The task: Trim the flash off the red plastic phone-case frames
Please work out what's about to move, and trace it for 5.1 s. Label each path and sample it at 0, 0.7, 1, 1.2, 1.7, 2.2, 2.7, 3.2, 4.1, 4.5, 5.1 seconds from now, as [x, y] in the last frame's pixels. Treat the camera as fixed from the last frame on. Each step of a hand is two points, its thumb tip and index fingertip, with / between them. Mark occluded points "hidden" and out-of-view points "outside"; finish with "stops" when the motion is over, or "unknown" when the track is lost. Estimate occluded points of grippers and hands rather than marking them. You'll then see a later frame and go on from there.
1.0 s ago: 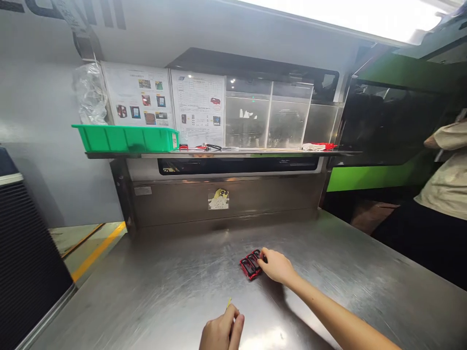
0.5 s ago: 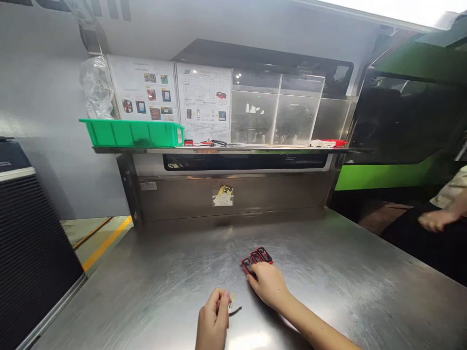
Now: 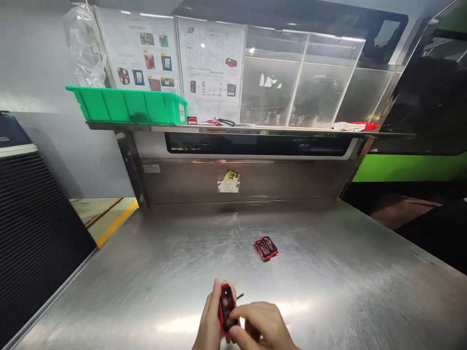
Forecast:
red and black phone-case frame: [227, 307] [236, 330] [235, 328] [230, 320] [237, 332] [237, 333] [236, 332] [238, 332] [249, 322] [253, 325] [243, 322]
right hand: [231, 329]/[228, 326] [235, 298]/[236, 329] [237, 295]/[234, 322] outside/[223, 290] outside/[236, 293] outside/[236, 294] outside/[236, 294] outside/[237, 295] [265, 312]/[232, 310] [268, 310]/[238, 326] [256, 315]/[238, 319]

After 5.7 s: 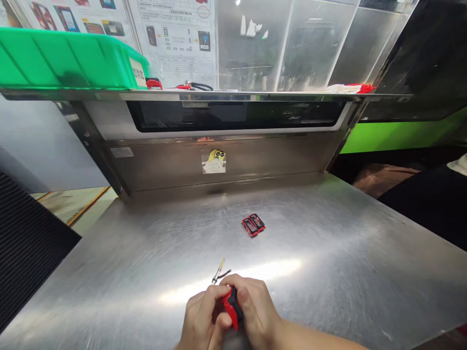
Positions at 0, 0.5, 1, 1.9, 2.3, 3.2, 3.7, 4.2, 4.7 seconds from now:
red and black phone-case frame: [231, 307] [227, 310] [226, 309] [219, 291] [217, 292] [221, 285] [221, 287] [223, 284] [223, 280]
left hand: [228, 325]/[233, 299] [222, 289]/[220, 316] [226, 285]/[219, 314] [224, 273]/[217, 298] [221, 275]/[218, 299] [218, 280]/[221, 305] [216, 266]/[224, 286] stops
right hand: [239, 290]/[218, 302] [232, 287]/[231, 317] [233, 285]/[230, 319] [234, 282]/[231, 285] [218, 310]/[214, 270] [222, 285]/[219, 297] [229, 274]/[224, 290] [227, 266]/[222, 288] [226, 262]/[221, 283]

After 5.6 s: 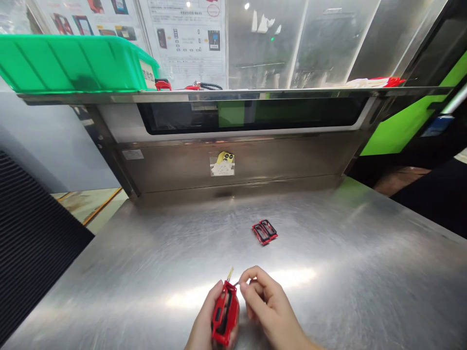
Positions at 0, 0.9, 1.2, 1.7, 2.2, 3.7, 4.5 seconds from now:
red and black phone-case frame: [225, 313] [230, 310] [233, 303] [217, 292] [215, 290] [222, 300] [222, 302]
yellow-handled flush cutters: [231, 279] [231, 279] [231, 279] [231, 279] [232, 294] [233, 310] [226, 319]
left hand: [223, 280]/[229, 329] [214, 278]/[236, 309] [248, 323]/[230, 275] [206, 276]/[229, 300] [208, 270]/[224, 280] [218, 275]/[228, 295] [222, 277]/[229, 299]
right hand: [241, 281]/[238, 293] [234, 281]/[240, 304] [236, 277]/[247, 303] [238, 283]/[232, 283] [238, 298]/[235, 294] [239, 314]/[236, 286] [232, 322]/[223, 308]

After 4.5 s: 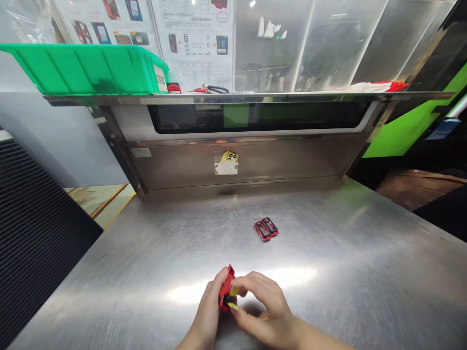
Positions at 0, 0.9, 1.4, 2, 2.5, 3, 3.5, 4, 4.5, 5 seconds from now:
red and black phone-case frame: [227, 290] [225, 287] [225, 292] [226, 300] [227, 309] [227, 299] [226, 298] [227, 299] [230, 292] [239, 289]
yellow-handled flush cutters: [233, 298] [243, 280] [242, 268] [240, 277] [240, 273] stops
left hand: [226, 267]/[233, 288] [223, 265]/[230, 287] [223, 268]/[233, 307] [225, 272]/[232, 319] [228, 278]/[230, 331] [229, 275]/[229, 323] [230, 273]/[230, 319] [229, 275]/[226, 320] [227, 270]/[230, 304] [234, 277]/[241, 323]
right hand: [236, 305]/[228, 293] [244, 286]/[243, 272] [240, 268]/[239, 254] [244, 270]/[232, 267] [244, 281]/[227, 291] [241, 275]/[230, 290] [239, 274]/[229, 286] [239, 274]/[227, 281] [229, 323]/[225, 270] [242, 312]/[227, 277]

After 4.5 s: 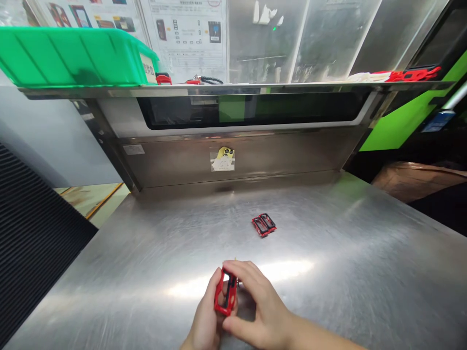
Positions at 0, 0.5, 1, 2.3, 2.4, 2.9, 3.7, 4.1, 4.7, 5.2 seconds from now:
red and black phone-case frame: [226, 291] [236, 287] [235, 286] [202, 259] [201, 257] [195, 258] [180, 260] stops
red and black phone-case frame: [260, 227] [260, 227] [260, 227] [259, 226] [260, 230] [236, 248] [231, 282] [233, 291] stops
left hand: [223, 268]/[227, 302] [230, 275]/[238, 321] [231, 274]/[240, 299] [209, 258]/[201, 279] [205, 256]/[198, 270] [187, 252]/[187, 253] [226, 266]/[233, 291] [229, 272]/[232, 300] [227, 269]/[228, 301] [223, 267]/[235, 272]
right hand: [226, 322]/[221, 268] [239, 312]/[224, 275] [241, 320]/[224, 269] [260, 242]/[254, 225] [261, 242]/[254, 226] [241, 256]/[240, 241] [237, 309]/[232, 253] [236, 325]/[225, 257] [234, 329]/[223, 261] [235, 293]/[233, 265]

